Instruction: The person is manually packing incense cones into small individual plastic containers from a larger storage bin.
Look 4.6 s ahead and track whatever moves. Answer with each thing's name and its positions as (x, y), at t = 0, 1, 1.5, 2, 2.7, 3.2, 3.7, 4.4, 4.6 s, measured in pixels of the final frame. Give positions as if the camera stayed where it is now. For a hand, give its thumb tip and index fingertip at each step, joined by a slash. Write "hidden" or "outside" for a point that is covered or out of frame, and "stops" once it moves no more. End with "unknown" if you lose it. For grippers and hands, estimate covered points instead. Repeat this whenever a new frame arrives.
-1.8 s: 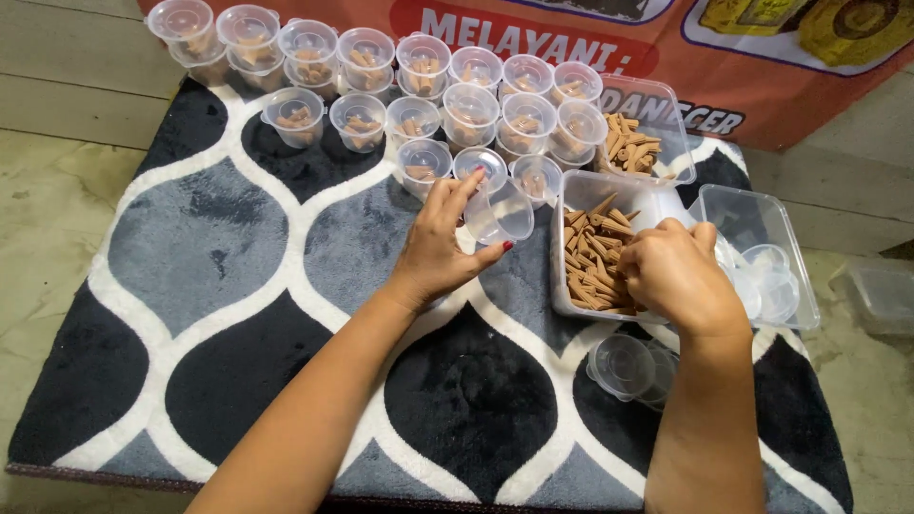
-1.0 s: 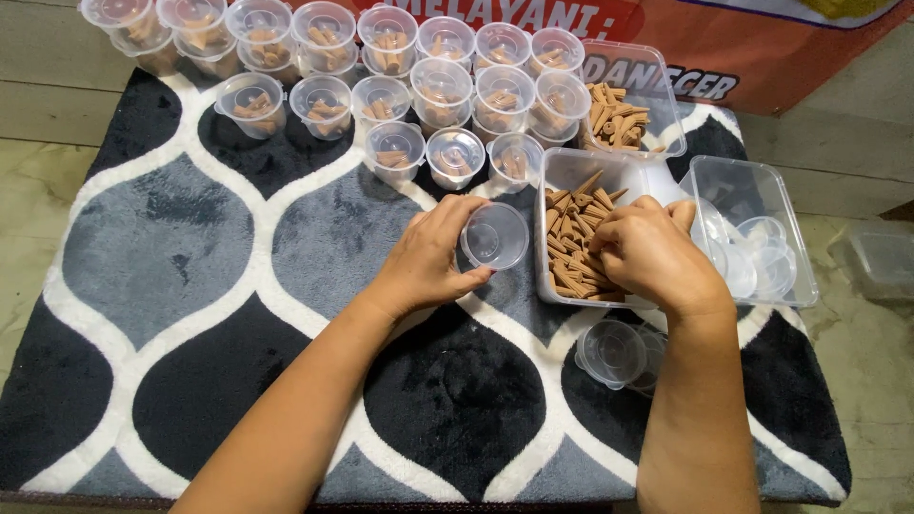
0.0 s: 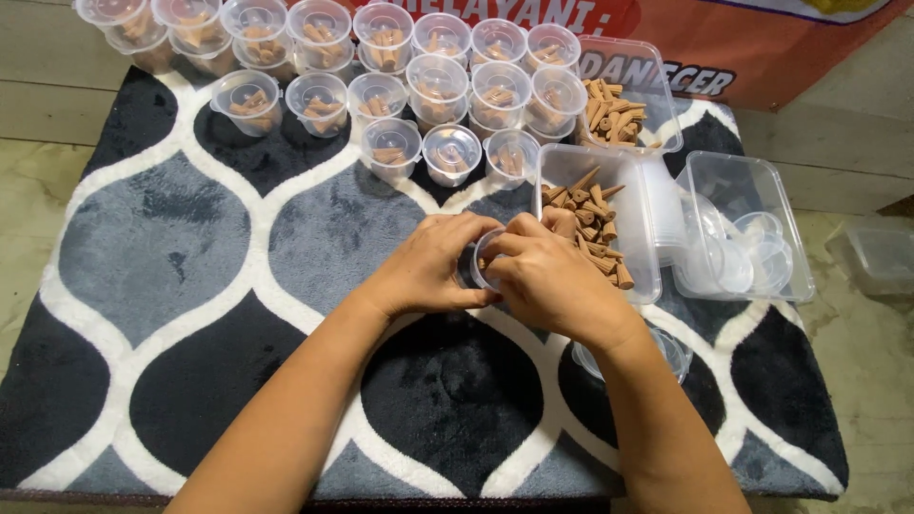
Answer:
brown incense cone: hidden hidden hidden (509, 237) (490, 260) stops
right hand: (499, 283)/(501, 294) (611, 211)/(609, 215) (610, 213)/(614, 218) (528, 236)/(542, 239) (510, 252)/(515, 257) (605, 210)/(608, 212) (590, 224)/(596, 221) (578, 212)/(588, 207) (533, 226)/(541, 224)

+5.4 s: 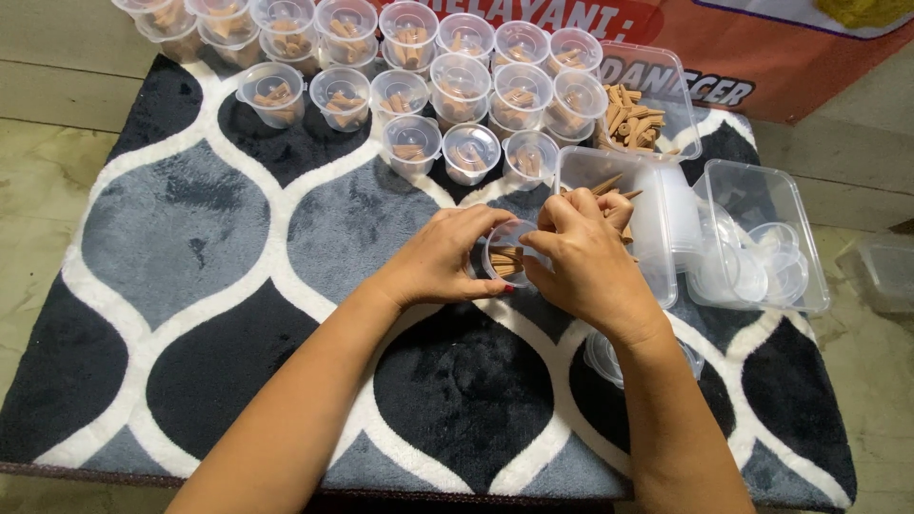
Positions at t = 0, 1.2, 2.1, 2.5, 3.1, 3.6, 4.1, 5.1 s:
brown incense cone: hidden hidden (532, 233) (509, 250) (510, 257) (509, 256) (508, 257) hidden
right hand: (527, 262)/(532, 254) (616, 228)/(626, 232) (548, 242)/(556, 235) (529, 261)/(529, 255) (626, 208)/(632, 213) (617, 225)/(622, 236) (607, 236)/(613, 238) (562, 230)/(556, 228)

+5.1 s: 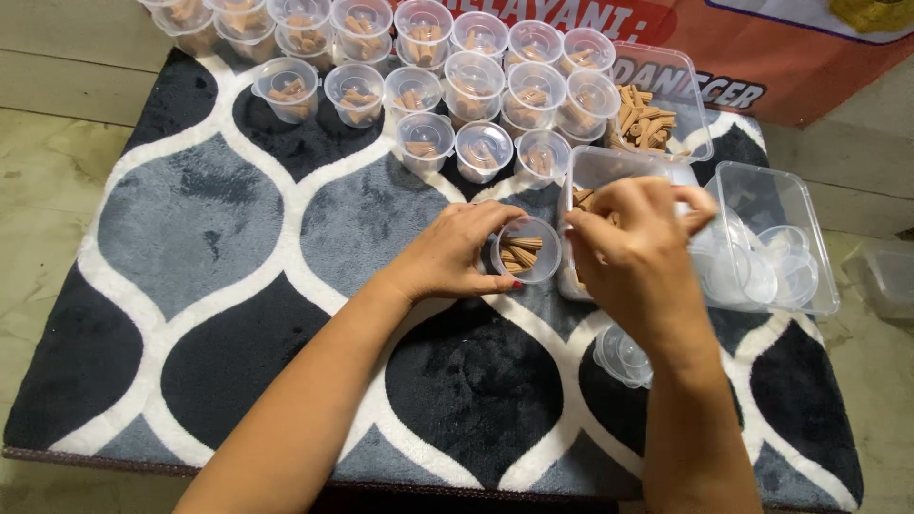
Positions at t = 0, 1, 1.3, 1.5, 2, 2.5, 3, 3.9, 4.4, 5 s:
small clear plastic cup: (526, 251) (514, 237) (510, 235) (506, 232) (472, 199) (470, 206) (479, 226) (485, 219) (483, 226) (488, 235)
clear round plastic lid: (627, 354) (625, 364) (587, 333) (582, 312) (466, 189) (467, 198) (478, 224) (485, 217) (483, 224) (488, 233)
clear round plastic lid: hidden (612, 363) (532, 343) stops
brown incense cone: (524, 243) (512, 229) (509, 227) (504, 224) hidden hidden hidden hidden hidden hidden
left hand: (513, 288)/(528, 214) (507, 273)/(514, 208) (502, 271)/(510, 205) (499, 268)/(506, 199) (483, 239)/(467, 165) (463, 187)/(471, 169) (489, 216)/(491, 182) (493, 211)/(481, 169) (477, 217)/(480, 191) (477, 219)/(487, 201)
right hand: (577, 229)/(572, 227) (612, 390)/(632, 338) (582, 362)/(612, 309) (588, 353)/(601, 292) (492, 227)/(467, 199) (483, 245)/(456, 217) (501, 224)/(502, 194) (504, 213)/(505, 192) (488, 225)/(504, 206) (500, 221)/(513, 208)

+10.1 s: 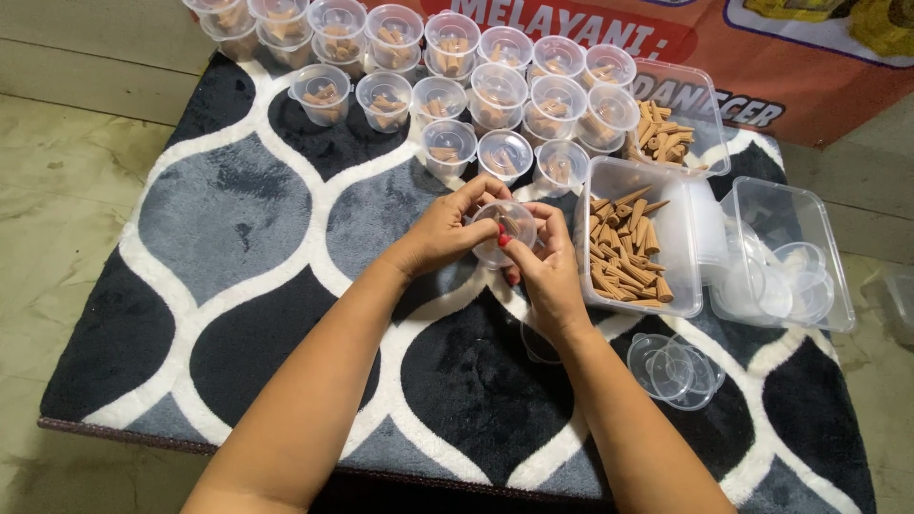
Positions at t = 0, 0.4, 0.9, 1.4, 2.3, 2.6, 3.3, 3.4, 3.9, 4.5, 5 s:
right hand: (497, 236)/(518, 211) (512, 227)/(527, 219) (503, 233)/(517, 217) (506, 229)/(522, 217) (507, 234)/(526, 219) (519, 223)/(532, 212) (509, 227)/(527, 214) (512, 221)/(528, 208) (515, 223)/(530, 212) stops

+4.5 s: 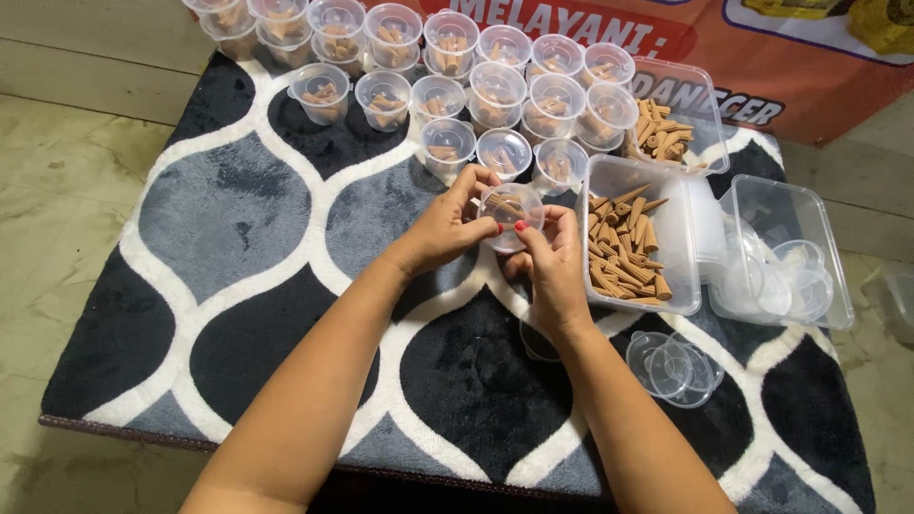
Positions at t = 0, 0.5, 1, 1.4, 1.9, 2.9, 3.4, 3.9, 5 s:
left hand: (495, 226)/(499, 188) (493, 223)/(502, 191) (497, 221)/(509, 197) (498, 223)/(507, 196) (494, 220)/(510, 199) (500, 223)/(516, 192) (507, 214)/(503, 188) (504, 192)/(504, 190) (506, 209)/(507, 197)
right hand: (518, 220)/(532, 209) (518, 224)/(531, 214) (511, 226)/(530, 214) (514, 221)/(530, 212) (507, 230)/(527, 213) (509, 223)/(530, 208) (521, 218)/(526, 193) (493, 234)/(523, 194) (492, 241)/(514, 197)

